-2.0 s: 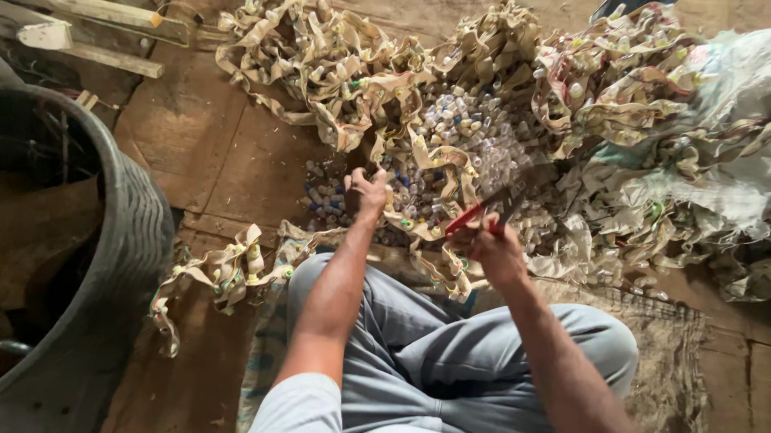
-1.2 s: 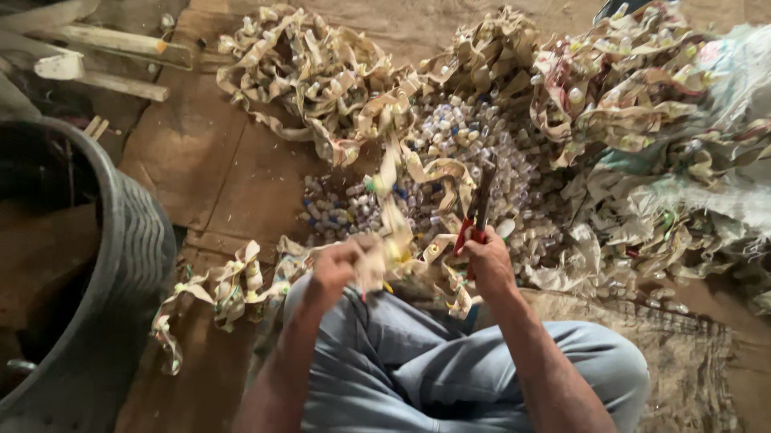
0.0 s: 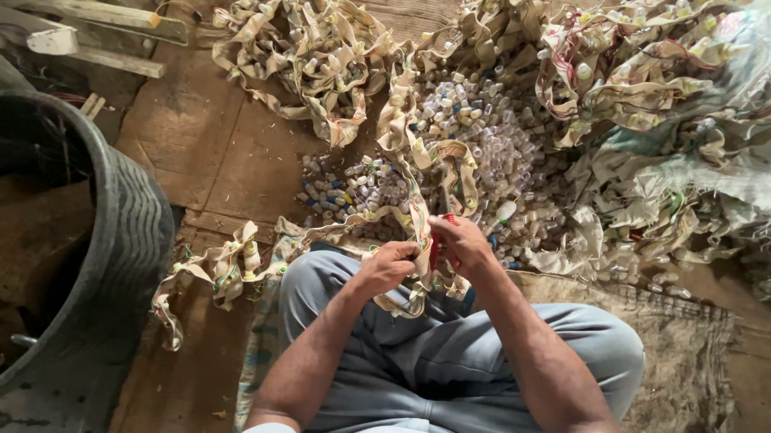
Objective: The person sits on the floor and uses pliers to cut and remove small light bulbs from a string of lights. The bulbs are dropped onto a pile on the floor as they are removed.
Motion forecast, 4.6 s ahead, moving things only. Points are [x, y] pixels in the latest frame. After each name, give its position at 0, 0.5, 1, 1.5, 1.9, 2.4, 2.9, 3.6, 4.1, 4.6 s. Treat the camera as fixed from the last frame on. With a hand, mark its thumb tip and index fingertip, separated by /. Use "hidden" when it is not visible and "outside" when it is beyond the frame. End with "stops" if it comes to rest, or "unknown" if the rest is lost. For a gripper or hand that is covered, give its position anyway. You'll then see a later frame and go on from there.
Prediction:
red-handled pliers: [441, 237] [412, 223] [449, 216] [435, 228] [438, 232] [431, 228] [430, 225] [430, 224] [422, 227] [419, 241]
beige fabric light string: [418, 219] [400, 196] [386, 208] [390, 193] [392, 186] [397, 186] stops
left hand: [411, 265]/[426, 262] [404, 217]/[412, 216] [383, 208]/[400, 202] [392, 206]/[367, 184] [387, 183]/[399, 189] [395, 183]/[406, 182] [394, 188]/[401, 200] [394, 186]/[396, 208] [391, 184]/[401, 193] [393, 180]/[396, 196]
right hand: [433, 220]/[434, 228] [411, 242]/[410, 228] [444, 245]/[441, 245] [431, 251]/[429, 252] [443, 263]/[443, 244] [441, 257]/[442, 240] [443, 248]/[444, 236] [441, 244]/[446, 236] [419, 244]/[423, 247] [414, 252]/[409, 262]

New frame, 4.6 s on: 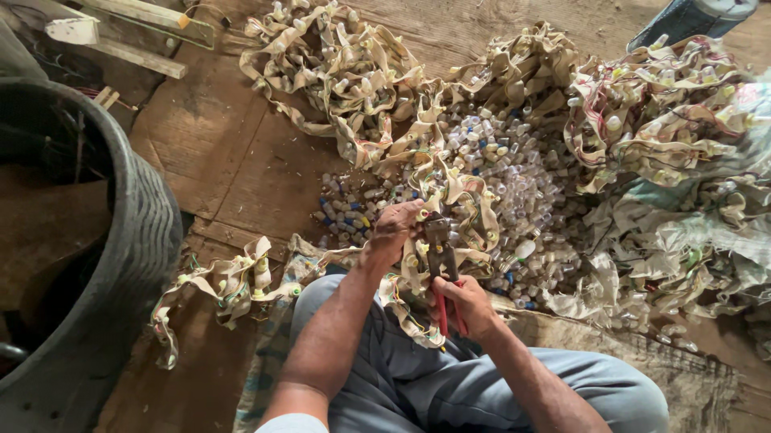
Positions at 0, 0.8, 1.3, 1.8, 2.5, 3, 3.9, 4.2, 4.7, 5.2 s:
red-handled pliers: [442, 267] [439, 254] [438, 259] [443, 263] [440, 262] [446, 256] [435, 257] [435, 257] [437, 254] [460, 252]
right hand: [437, 279]/[429, 288] [438, 281]/[441, 267] [443, 285]/[447, 257] [446, 285]/[443, 264] [434, 264]/[430, 280] [439, 273]/[438, 276] [437, 277]/[436, 261] [439, 279]/[438, 263] [434, 278]/[435, 259] [448, 249]/[456, 270]

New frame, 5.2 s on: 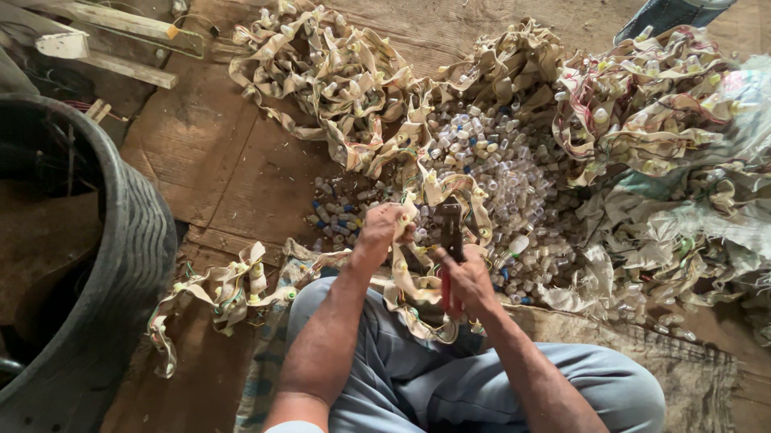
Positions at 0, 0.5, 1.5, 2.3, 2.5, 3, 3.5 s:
red-handled pliers: [452, 250] [457, 249] [479, 226] [463, 257] [456, 256] [476, 237] [463, 251]
beige fabric light string: [406, 214] [403, 208] [445, 223] [406, 207] [401, 205] [395, 203] [393, 205]
left hand: [401, 207]/[408, 213] [406, 207]/[397, 201] [451, 239]/[453, 236] [426, 216]/[423, 217] [421, 212]/[416, 211] [416, 207]/[409, 204] [415, 209]/[410, 208]
right hand: [440, 248]/[449, 269] [445, 250]/[444, 254] [457, 238]/[465, 230] [457, 244]/[457, 250] [455, 247]/[451, 250] [467, 248]/[450, 238] [454, 268]/[444, 254]

